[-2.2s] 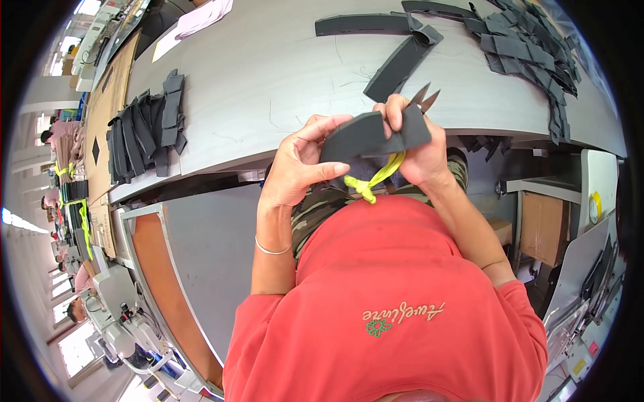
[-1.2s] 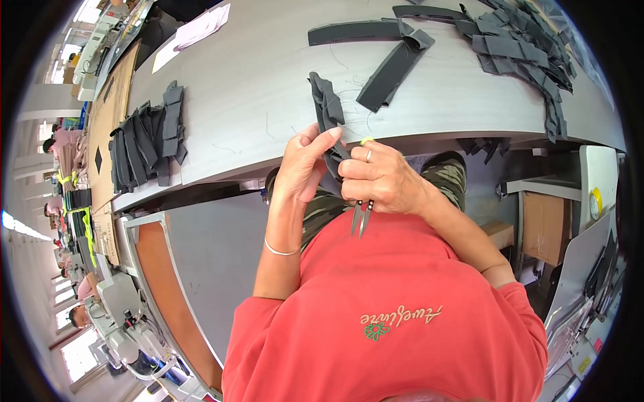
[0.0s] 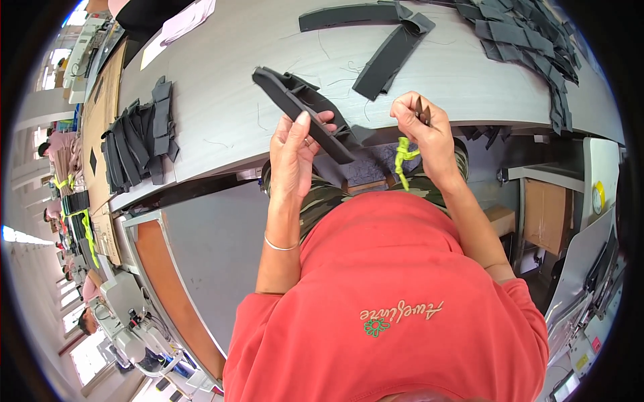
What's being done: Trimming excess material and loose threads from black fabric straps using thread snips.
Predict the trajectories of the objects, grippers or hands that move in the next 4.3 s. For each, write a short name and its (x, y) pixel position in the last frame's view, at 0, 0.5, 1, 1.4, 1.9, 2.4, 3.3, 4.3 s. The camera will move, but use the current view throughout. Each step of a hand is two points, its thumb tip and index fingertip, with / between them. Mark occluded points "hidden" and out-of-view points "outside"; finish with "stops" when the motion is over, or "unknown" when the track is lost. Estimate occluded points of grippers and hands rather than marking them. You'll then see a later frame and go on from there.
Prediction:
black fabric strap: (305, 106) (296, 122) (295, 123) (292, 123) (292, 122) (292, 125) (284, 110) (333, 129)
thread snips with yellow ribbon: (423, 118) (372, 136) (381, 126) (378, 125) (369, 125) (368, 123) (367, 120) (363, 87)
left hand: (307, 114)/(310, 112) (328, 135)/(327, 124) (331, 138)/(306, 105) (329, 137)/(305, 107) (329, 138)/(306, 107) (328, 139)/(305, 108) (306, 110)/(295, 103) (336, 137)/(331, 107)
right hand: (390, 112)/(390, 121) (354, 138)/(346, 129) (369, 130)/(368, 115) (371, 127)/(370, 120) (366, 129)/(362, 118) (340, 122)/(342, 117) (358, 122)/(350, 116) (353, 97)/(350, 80)

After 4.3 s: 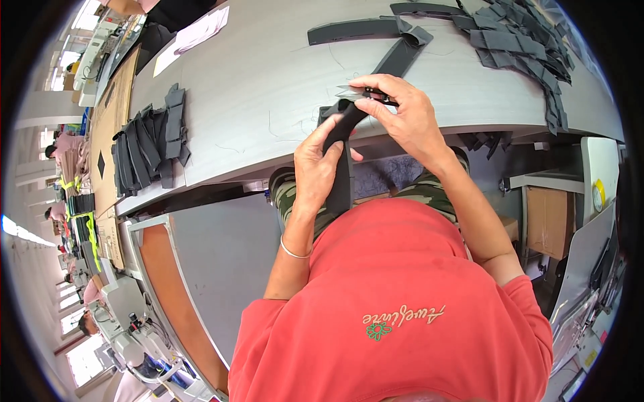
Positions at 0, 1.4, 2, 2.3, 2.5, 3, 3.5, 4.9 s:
thread snips with yellow ribbon: (368, 94) (366, 153) (376, 126) (365, 132) (364, 134) (375, 124) (371, 135) (372, 134)
left hand: (343, 143)/(338, 115) (328, 134)/(337, 144) (352, 146)/(345, 117) (351, 143)/(342, 112) (351, 142)/(342, 112) (329, 147)/(335, 121) stops
right hand: (359, 104)/(356, 88) (361, 155)/(358, 150) (365, 128)/(360, 126) (358, 133)/(360, 130) (356, 133)/(358, 132) (369, 123)/(368, 124) (365, 135)/(365, 133) (367, 134)/(368, 134)

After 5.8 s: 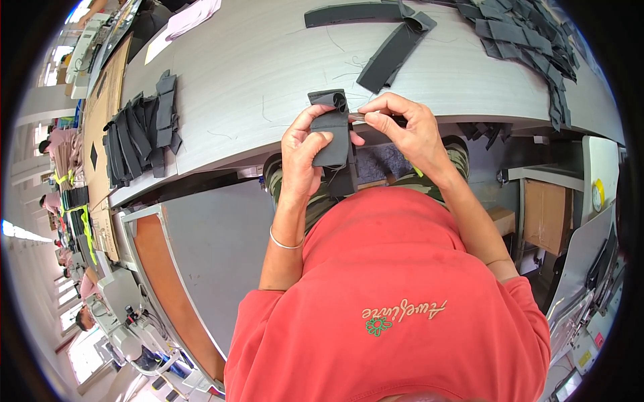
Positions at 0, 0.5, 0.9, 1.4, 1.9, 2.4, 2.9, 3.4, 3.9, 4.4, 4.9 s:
black fabric strap: (332, 129) (335, 132) (340, 135) (333, 107) (337, 89) (326, 85) (328, 94) (310, 90) (314, 90) (312, 95) (320, 94)
thread snips with yellow ribbon: (374, 117) (375, 123) (374, 113) (403, 97) (373, 72) (360, 42) (350, 58) (353, 60) (353, 60) (353, 65) (358, 66)
left hand: (326, 134)/(336, 109) (327, 136)/(338, 109) (330, 130)/(337, 104) (333, 126)/(322, 76) (345, 104)/(320, 68) (311, 68)/(325, 76) (314, 78)/(326, 88) (295, 69)/(311, 88) (301, 73)/(312, 88) (300, 78)/(310, 93) (307, 76)/(319, 89)
right hand: (368, 115)/(364, 115) (367, 122)/(366, 121) (356, 120)/(354, 103) (392, 99)/(393, 100) (351, 84)/(343, 63) (348, 59)/(341, 36) (361, 57)/(343, 51) (364, 62)/(348, 52) (369, 59)/(352, 54) (371, 61)/(354, 58) (373, 62)/(355, 60)

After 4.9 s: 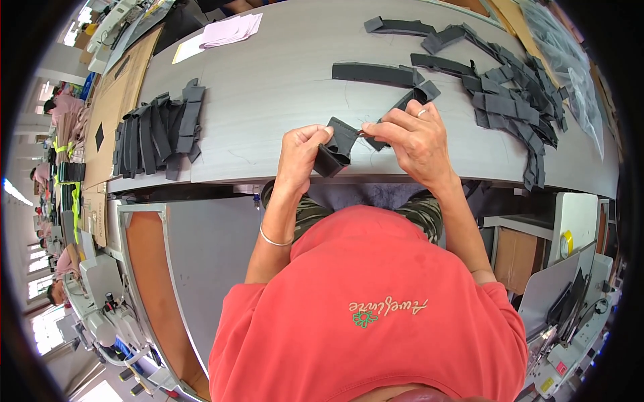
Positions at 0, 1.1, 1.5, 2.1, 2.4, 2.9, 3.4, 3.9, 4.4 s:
black fabric strap: (336, 147) (337, 120) (336, 120) (340, 120) (341, 121) (342, 123) (336, 128) (352, 135) (343, 121)
thread snips with yellow ribbon: (371, 133) (378, 141) (378, 142) (369, 144) (364, 149) (365, 145) (390, 138) (390, 133) (372, 162)
left hand: (329, 130)/(336, 142) (339, 138)/(323, 139) (337, 137)/(321, 138) (340, 140)/(330, 140) (341, 144)/(331, 142) (342, 144)/(333, 142) (334, 144)/(323, 128) (352, 150)/(355, 142) (336, 141)/(342, 128)
right hand: (383, 131)/(370, 129) (379, 145)/(371, 135) (380, 145)/(372, 137) (369, 147)/(365, 139) (363, 151)/(361, 143) (364, 149)/(361, 142) (369, 142)/(367, 142) (374, 135)/(371, 138) (360, 171)/(355, 164)

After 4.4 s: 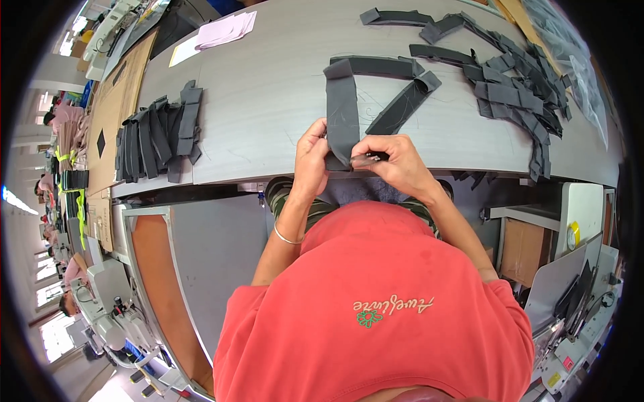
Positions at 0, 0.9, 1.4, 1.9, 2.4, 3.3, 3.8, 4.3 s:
black fabric strap: (342, 116) (348, 116) (353, 116) (359, 134) (342, 116) (344, 116) (335, 127) (327, 125)
thread snips with yellow ribbon: (373, 157) (370, 128) (358, 135) (375, 122) (366, 129) (368, 127) (374, 134) (389, 130)
left hand: (336, 136)/(342, 123) (352, 143)/(351, 127) (355, 149)/(356, 138) (359, 157)/(356, 146) (347, 141)/(335, 130) (347, 141)/(323, 115) (349, 140)/(342, 128) (346, 137)/(336, 121)
right hand: (362, 166)/(357, 159) (369, 132)/(368, 125) (363, 134)/(361, 126) (367, 125)/(370, 115) (367, 134)/(360, 120) (360, 130)/(355, 128) (357, 143)/(358, 144) (372, 131)/(373, 134)

